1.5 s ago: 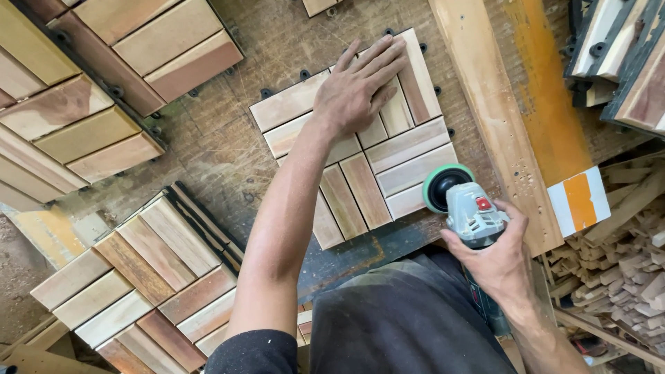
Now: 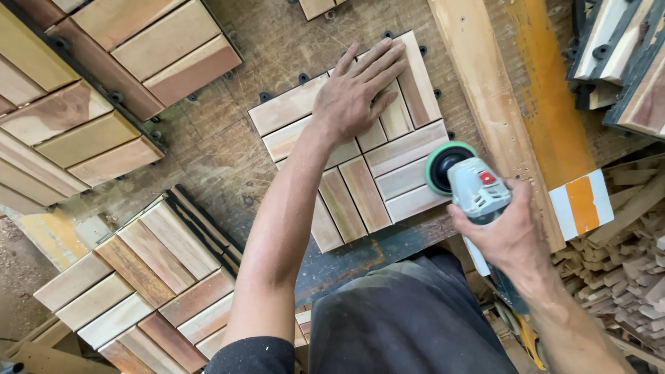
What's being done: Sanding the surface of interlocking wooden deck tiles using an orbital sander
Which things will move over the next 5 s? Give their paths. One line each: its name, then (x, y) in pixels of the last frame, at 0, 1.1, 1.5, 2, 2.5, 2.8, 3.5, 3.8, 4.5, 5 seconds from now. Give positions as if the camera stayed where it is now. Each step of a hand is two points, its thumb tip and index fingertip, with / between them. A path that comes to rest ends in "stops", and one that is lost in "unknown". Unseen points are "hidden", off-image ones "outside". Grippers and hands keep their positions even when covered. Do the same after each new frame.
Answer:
grey and teal sander with green pad: (481, 197) (475, 154) (481, 146) (447, 155) (410, 172) (407, 173) (460, 124) (454, 83) (417, 33) (403, 75)
left hand: (397, 92)/(408, 57) (393, 86)/(407, 56) (382, 75)/(389, 48) (380, 81)/(388, 48) (386, 79)/(388, 54) (383, 77)/(388, 55) (391, 136)/(364, 94) (432, 206)/(406, 151) (442, 214)/(463, 179) (437, 210)/(461, 182)
right hand: (451, 215)/(504, 182) (444, 172)/(499, 146) (449, 159)/(504, 138) (416, 173)/(468, 141) (388, 197)/(428, 151) (388, 199)/(423, 153) (432, 143)/(482, 111) (425, 107)/(478, 68) (392, 61)/(439, 13) (383, 102)/(427, 51)

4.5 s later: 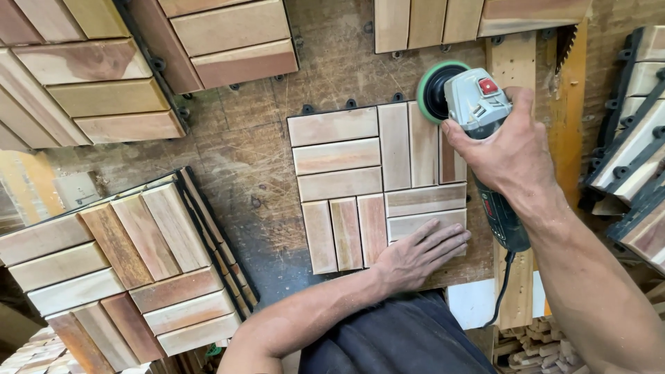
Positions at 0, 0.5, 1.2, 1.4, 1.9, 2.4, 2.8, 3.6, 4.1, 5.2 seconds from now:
grey and teal sander with green pad: (479, 109) (453, 142) (436, 211) (424, 198) (414, 133) (417, 170) (408, 143) (307, 165) (366, 191) (335, 214)
left hand: (439, 270)/(468, 245) (435, 265)/(465, 247) (373, 153)/(381, 119) (363, 128)/(355, 90) (349, 169)/(327, 130) (354, 214)/(325, 176) (345, 223)/(297, 193) (301, 236)/(266, 199) (294, 147)/(287, 115) (339, 121)/(341, 115)
right hand: (448, 126)/(503, 98) (427, 161)/(480, 126) (420, 232)/(457, 194) (407, 222)/(444, 182) (391, 157)/(439, 114) (393, 193)/(442, 151) (378, 164)/(431, 126) (285, 189)/(329, 145) (344, 212)/(391, 174) (319, 239)/(354, 194)

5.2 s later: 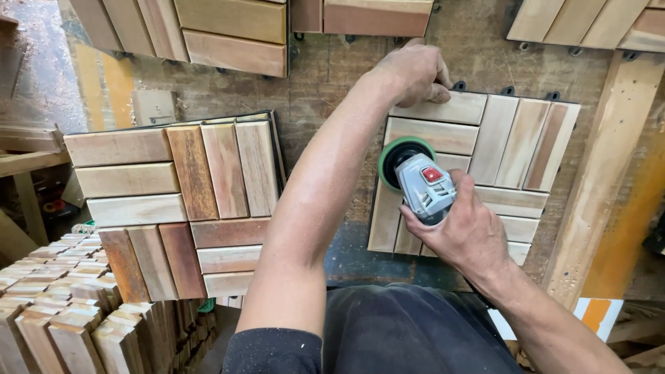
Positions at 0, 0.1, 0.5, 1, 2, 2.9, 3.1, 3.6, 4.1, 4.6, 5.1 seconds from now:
grey and teal sander with green pad: (427, 192) (421, 206) (412, 251) (416, 229) (442, 256) (490, 229) (518, 190) (520, 139) (434, 123) (589, 125) (567, 121)
left hand: (448, 100)/(448, 95) (447, 99)/(448, 96) (449, 101)/(446, 99) (450, 94)/(446, 107) (471, 87)/(453, 98) (434, 153)/(436, 112) (427, 181)/(422, 140) (452, 265)/(461, 223) (472, 275)/(479, 243) (445, 183)/(438, 139) (429, 188)/(405, 145)
right hand: (405, 214)/(452, 176) (401, 229)/(445, 186) (396, 274)/(432, 229) (403, 255)/(437, 206) (425, 280)/(469, 236) (468, 253)/(517, 211) (494, 213)/(546, 176) (490, 157)/(552, 129) (411, 150)/(460, 110) (548, 136)/(616, 121) (529, 130)/(590, 124)

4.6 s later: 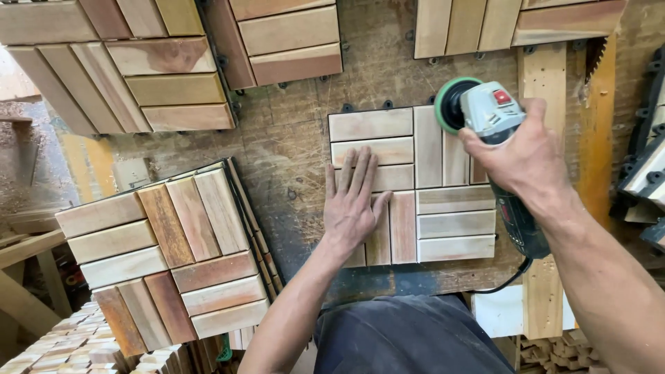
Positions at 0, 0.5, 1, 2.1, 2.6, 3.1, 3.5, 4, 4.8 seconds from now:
grey and teal sander with green pad: (494, 117) (472, 118) (374, 144) (525, 170) (482, 197) (468, 155) (443, 134) (372, 129) (362, 194)
left hand: (394, 192)/(376, 155) (380, 200)/(347, 165) (365, 237)/(342, 209) (405, 159)/(384, 111) (403, 157)/(390, 110) (397, 154)/(384, 111) (374, 153)/(347, 115) (351, 185)/(329, 159) (357, 233)/(333, 206)
right hand: (460, 135)/(519, 109) (442, 133)/(495, 116) (357, 165)/(399, 128) (494, 181)/(548, 166) (455, 209)/(506, 186) (443, 171)/(493, 145) (416, 153)/(470, 123) (353, 152)/(397, 114) (347, 216)/(382, 175)

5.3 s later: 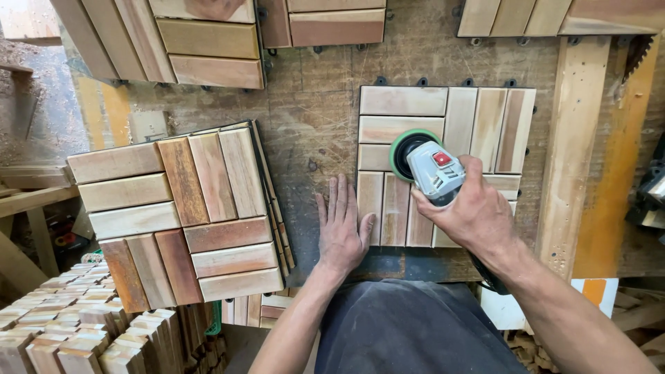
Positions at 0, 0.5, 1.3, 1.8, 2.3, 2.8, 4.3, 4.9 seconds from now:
grey and teal sander with green pad: (436, 177) (485, 177) (423, 184) (392, 240) (396, 239) (438, 185) (416, 217) (386, 247)
left hand: (375, 215)/(352, 184) (388, 183)/(381, 149) (399, 111)/(404, 74) (395, 105)/(404, 76) (393, 105)/(403, 76) (391, 104)/(403, 75) (390, 104)/(402, 75) (387, 100)/(402, 74)
right hand: (415, 197)/(462, 165) (457, 191)/(510, 167) (403, 205)/(449, 170) (382, 267)/(411, 218) (389, 264)/(413, 213) (420, 209)/(457, 161) (407, 247)/(428, 191) (376, 276)/(399, 221)

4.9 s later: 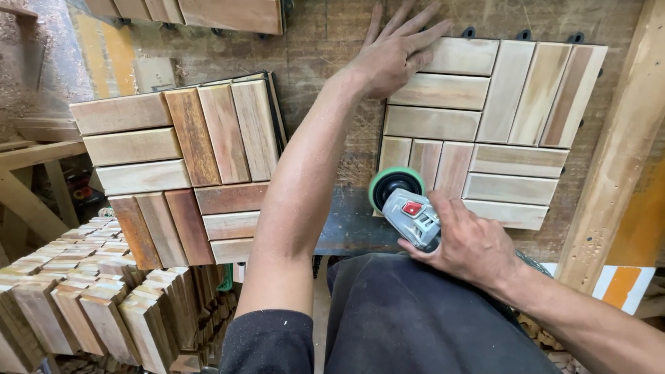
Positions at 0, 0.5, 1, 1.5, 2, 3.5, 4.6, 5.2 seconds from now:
grey and teal sander with green pad: (414, 221) (471, 228) (512, 167) (549, 176) (610, 193) (514, 206) (444, 263) (539, 265)
left hand: (429, 52)/(449, 20) (426, 54)/(447, 23) (429, 55)/(447, 22) (460, 116)/(454, 61) (461, 128)/(456, 68) (459, 126)/(455, 68) stops
right hand: (400, 251)/(431, 194) (453, 260)/(490, 201) (486, 192)/(544, 148) (517, 191)/(579, 165) (586, 194)/(635, 191) (483, 218)/(541, 199) (423, 282)/(473, 250) (510, 269)/(562, 265)

